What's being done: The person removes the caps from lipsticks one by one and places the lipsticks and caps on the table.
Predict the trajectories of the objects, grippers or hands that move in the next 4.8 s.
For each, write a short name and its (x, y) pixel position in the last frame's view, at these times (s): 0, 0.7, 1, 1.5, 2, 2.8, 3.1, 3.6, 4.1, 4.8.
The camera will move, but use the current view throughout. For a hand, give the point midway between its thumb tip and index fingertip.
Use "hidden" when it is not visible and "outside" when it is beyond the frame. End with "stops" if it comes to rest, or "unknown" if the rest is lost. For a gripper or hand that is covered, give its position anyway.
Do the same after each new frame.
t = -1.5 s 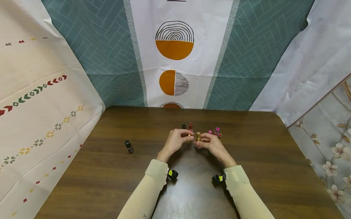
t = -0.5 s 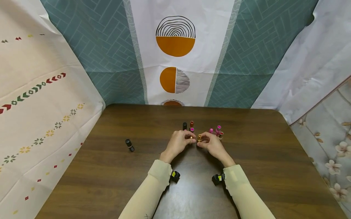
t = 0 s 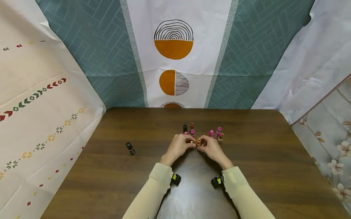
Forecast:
left hand: (195, 144) (194, 145) (194, 144) (190, 137) (183, 131) (157, 123) (145, 124) (137, 134) (134, 139) (131, 145)
right hand: (196, 146) (196, 146) (196, 145) (196, 141) (195, 133) (179, 142) (178, 144) (173, 143) (164, 144) (159, 147)

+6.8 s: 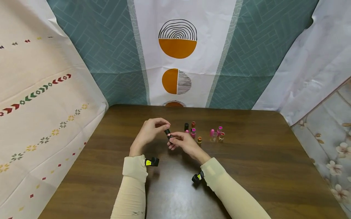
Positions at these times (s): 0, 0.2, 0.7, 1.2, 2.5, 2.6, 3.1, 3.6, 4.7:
black lipstick cap: (167, 132) (174, 130) (183, 131) (187, 126) (187, 126) (186, 126) (176, 117) (172, 124) (167, 135)
black lipstick: (171, 140) (176, 138) (182, 139) (185, 135) (186, 134) (186, 134) (184, 129) (178, 128) (175, 134)
left hand: (168, 126) (175, 124) (185, 125) (190, 122) (188, 119) (187, 118) (178, 111) (173, 119) (172, 133)
right hand: (167, 138) (173, 136) (179, 136) (183, 132) (183, 131) (182, 132) (181, 128) (175, 128) (172, 135)

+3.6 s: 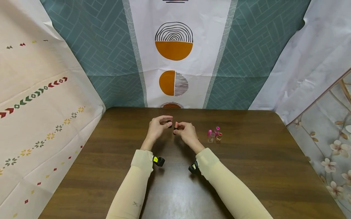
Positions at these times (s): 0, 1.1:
black lipstick cap: (169, 125) (165, 136)
left hand: (171, 120) (170, 135)
right hand: (173, 130) (170, 136)

